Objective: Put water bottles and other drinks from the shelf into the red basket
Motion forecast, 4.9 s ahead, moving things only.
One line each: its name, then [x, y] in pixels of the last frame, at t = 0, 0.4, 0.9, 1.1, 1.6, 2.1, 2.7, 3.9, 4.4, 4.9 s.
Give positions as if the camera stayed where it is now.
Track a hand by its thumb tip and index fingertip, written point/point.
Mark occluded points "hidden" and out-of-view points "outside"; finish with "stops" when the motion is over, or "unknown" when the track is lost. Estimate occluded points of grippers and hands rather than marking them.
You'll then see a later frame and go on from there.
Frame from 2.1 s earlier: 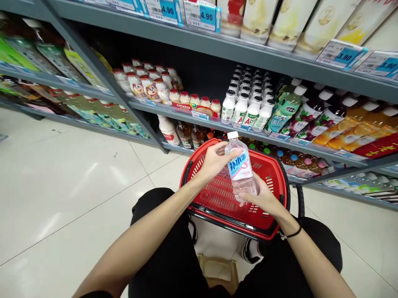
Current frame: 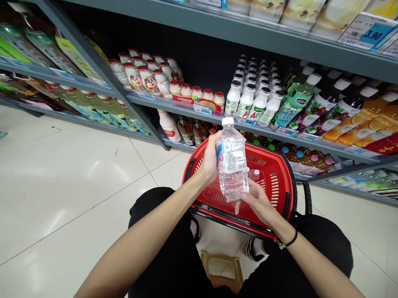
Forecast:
clear water bottle with light blue and pink label: [232, 161] [230, 166] [231, 173] [232, 173] [231, 174] [231, 173] [232, 172] [247, 166] [244, 158] [243, 162]
left hand: [222, 129]/[239, 137] [210, 132]/[240, 132] [211, 133]/[244, 147] [212, 132]/[245, 147] [216, 133]/[247, 150] [217, 133]/[247, 149] [220, 135]/[250, 138] [257, 157]/[247, 143] [242, 139]/[241, 142] [246, 145]/[240, 143]
right hand: [240, 195]/[233, 182] [236, 200]/[250, 177] [230, 212]/[246, 196] [231, 212]/[246, 194] [230, 214]/[248, 193] [229, 213]/[250, 194] [230, 214]/[250, 191] [254, 178]/[242, 182] [258, 170]/[247, 178] [254, 177]/[238, 184]

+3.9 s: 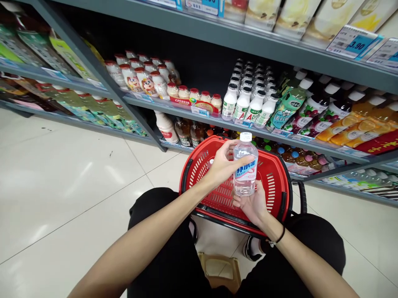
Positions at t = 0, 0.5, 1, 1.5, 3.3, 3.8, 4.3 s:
clear water bottle with light blue and pink label: [245, 166] [242, 159] [240, 163] [236, 167] hidden [251, 182] [257, 176]
left hand: [255, 156]/[245, 143] [240, 139]/[239, 143] [243, 145]/[238, 144] [239, 151]/[238, 149] [207, 134]/[227, 159] unknown
right hand: [252, 177]/[240, 181] [255, 169]/[245, 177] [252, 176]/[236, 183] [251, 174]/[238, 184] unknown

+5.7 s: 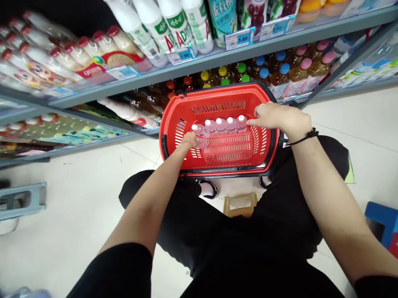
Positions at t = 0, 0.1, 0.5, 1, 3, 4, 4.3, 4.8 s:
clear water bottle with light blue and pink label: [200, 140] [200, 139] [199, 139] [187, 141] hidden hidden hidden hidden
clear water bottle with dark blue and pink label: hidden hidden hidden hidden hidden [193, 114] [179, 102] [182, 105]
left hand: [205, 142]/[195, 140] [205, 141]/[193, 139] [205, 140]/[195, 140] [192, 112]/[188, 113] [186, 127]/[186, 123] [189, 100]/[189, 90] [157, 85]/[168, 81] [165, 93]/[169, 83]
right hand: [242, 128]/[254, 124] [243, 128]/[255, 124] [246, 130]/[256, 127] [246, 120]/[251, 119] unknown

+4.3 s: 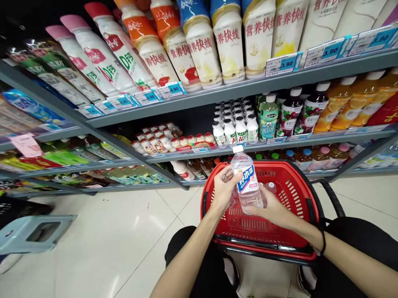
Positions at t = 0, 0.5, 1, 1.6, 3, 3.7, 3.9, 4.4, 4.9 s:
clear water bottle with dark blue and pink label: [247, 180] [248, 182] [249, 182] [249, 185] [241, 187] [243, 185] [246, 183] [258, 184] [260, 183]
left hand: [244, 175]/[241, 167] [247, 179]/[243, 169] [240, 171]/[238, 169] [241, 175]/[237, 165] [222, 167]/[232, 163] [220, 171]/[232, 160] [224, 170]/[234, 159] [237, 176]/[239, 160] [237, 175]/[237, 159]
right hand: [246, 208]/[245, 187] [244, 211]/[246, 187] [249, 205]/[250, 189] [252, 205]/[241, 198] [252, 207]/[255, 184] [256, 206]/[260, 184] [264, 195]/[259, 186] [273, 188]/[257, 205] [268, 198]/[265, 211]

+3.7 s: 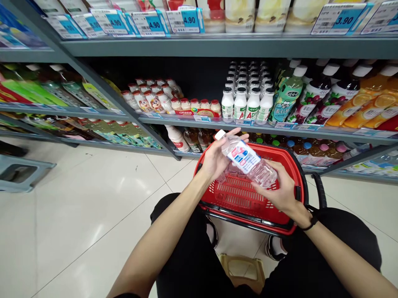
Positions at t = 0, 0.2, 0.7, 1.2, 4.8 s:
clear water bottle with dark blue and pink label: [247, 160] [250, 158] [262, 162] [265, 161] [246, 192]
left hand: [228, 138]/[241, 131] [233, 138]/[243, 131] [244, 148]/[248, 134] [245, 147]/[246, 132] [209, 171]/[211, 170]
right hand: [254, 183]/[264, 162] [266, 173]/[260, 165] [274, 169]/[255, 182] [269, 177]/[263, 188] unknown

